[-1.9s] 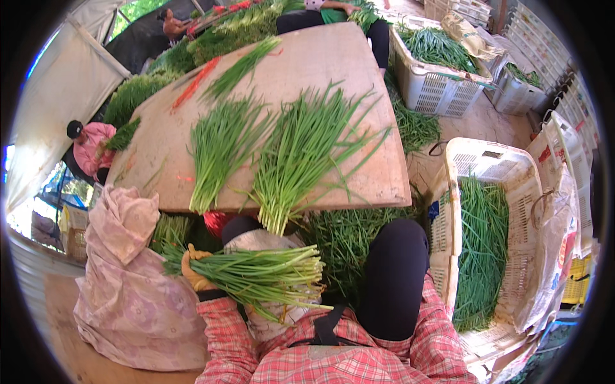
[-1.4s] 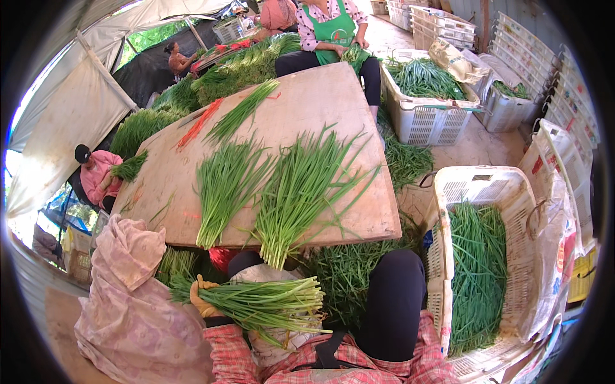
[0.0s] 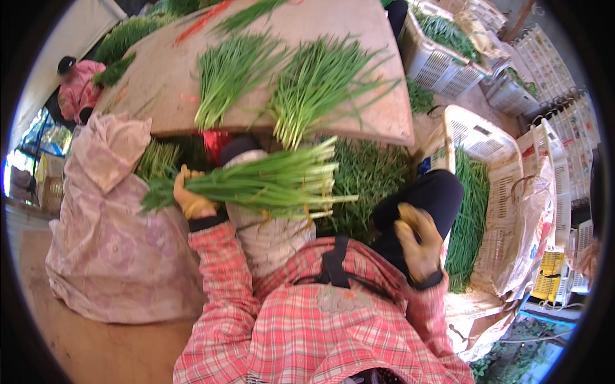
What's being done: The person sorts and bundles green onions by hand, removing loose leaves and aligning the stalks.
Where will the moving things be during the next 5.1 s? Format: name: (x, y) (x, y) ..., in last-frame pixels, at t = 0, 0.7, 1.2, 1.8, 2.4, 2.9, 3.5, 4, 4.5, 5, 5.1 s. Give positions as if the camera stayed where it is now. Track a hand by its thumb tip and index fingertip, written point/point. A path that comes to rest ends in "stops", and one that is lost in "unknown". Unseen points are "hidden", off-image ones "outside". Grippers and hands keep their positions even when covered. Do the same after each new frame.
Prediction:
bunch of green onions: (252, 184) (247, 189) (253, 192) (251, 199) (246, 197) (249, 194) (251, 192) (248, 190) (247, 195) (257, 193) (255, 193)
left hand: (184, 170)/(186, 174) (180, 178)/(180, 173) (182, 177)/(183, 171) (183, 173)/(184, 164) (185, 170)/(187, 161) (188, 172)/(190, 166) (189, 176)/(190, 172) (187, 175)/(189, 169) (189, 174)/(192, 167) (190, 178)/(193, 173) (188, 180)/(191, 175)
right hand: (399, 229)/(408, 209) (317, 183)/(335, 173) (338, 185)/(352, 158) (328, 185)/(337, 182) (324, 186)/(332, 156) (319, 198)/(323, 192) (405, 189)/(403, 184) (305, 209)/(304, 198) (297, 196)/(293, 186) (409, 163)/(405, 162) (421, 163)/(421, 162)

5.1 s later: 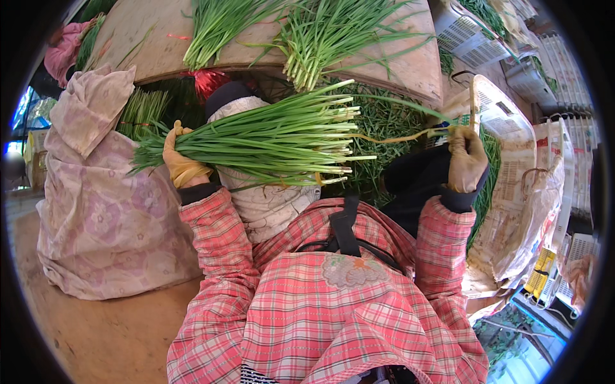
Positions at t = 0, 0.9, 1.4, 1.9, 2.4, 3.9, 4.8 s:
bunch of green onions: (254, 140) (257, 140) (256, 138) (254, 136) (256, 132) (263, 115) (265, 121)
right hand: (451, 130)/(451, 128) (364, 137)/(376, 119) (405, 144)/(411, 141) (377, 141)/(379, 136) (305, 180)/(304, 172) (319, 159)/(314, 155) (373, 138)/(365, 132)

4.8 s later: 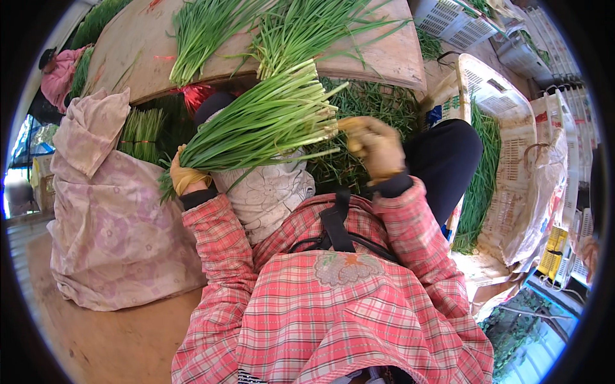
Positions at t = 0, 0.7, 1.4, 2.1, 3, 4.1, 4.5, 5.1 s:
bunch of green onions: (258, 127) (255, 138) (247, 141) (248, 142) (242, 151) (254, 147) (247, 148) (251, 152)
right hand: (355, 130)/(347, 125) (366, 134)/(367, 137) (342, 155)/(340, 151) (379, 152)/(383, 124) outside (389, 133)/(388, 130) (306, 155)/(312, 149) (337, 190)/(332, 192)

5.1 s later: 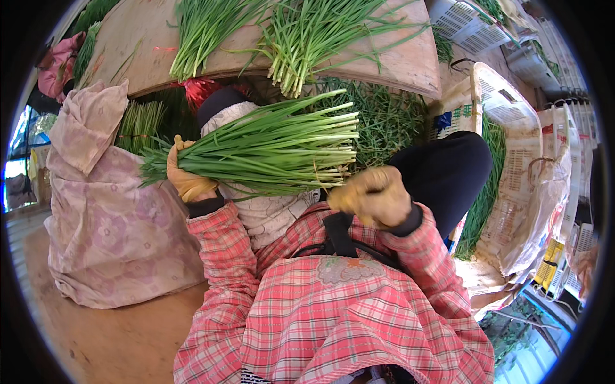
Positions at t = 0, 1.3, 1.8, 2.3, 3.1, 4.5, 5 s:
bunch of green onions: (256, 150) (240, 154) (241, 157) (254, 147) (253, 157) (261, 146) (259, 145)
left hand: (177, 146)/(179, 137) (184, 134)/(185, 121) (184, 133)/(187, 119) (169, 140)/(170, 137) (174, 146)/(176, 148) (185, 140)/(190, 134) (181, 144)/(185, 135)
right hand: (348, 202)/(341, 203) (268, 167)/(265, 160) (274, 146)/(273, 147) (373, 156)/(382, 122) (317, 161)/(317, 151) (414, 133)/(408, 139) (354, 148)/(341, 147)

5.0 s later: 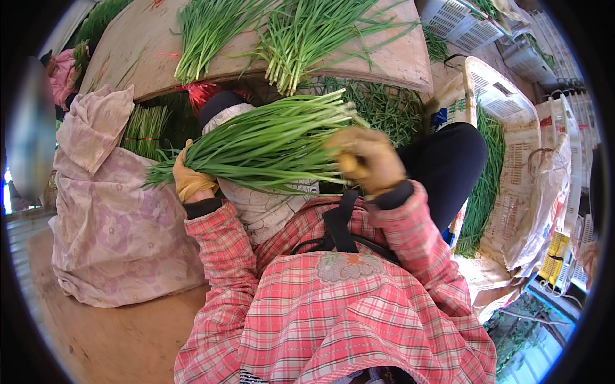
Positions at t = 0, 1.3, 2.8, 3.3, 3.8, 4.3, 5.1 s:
right hand: (346, 141)/(333, 141) (381, 107)/(384, 91) (326, 119)/(330, 119) (369, 97)/(370, 99) (344, 106)/(339, 105) (310, 151)/(314, 136) (364, 125)/(366, 121)

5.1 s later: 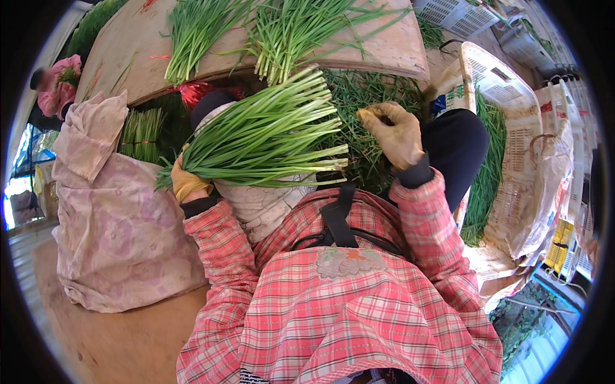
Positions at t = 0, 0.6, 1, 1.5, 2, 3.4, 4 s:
bunch of green onions: (256, 137) (252, 134) (254, 135) (255, 122) (258, 124) (256, 136) (256, 136)
right hand: (359, 115)/(362, 111) (318, 164)/(319, 139) (354, 113)/(355, 111) (287, 157)/(282, 158) (411, 128)/(403, 131) (362, 143)/(361, 143) (308, 155)/(303, 150)

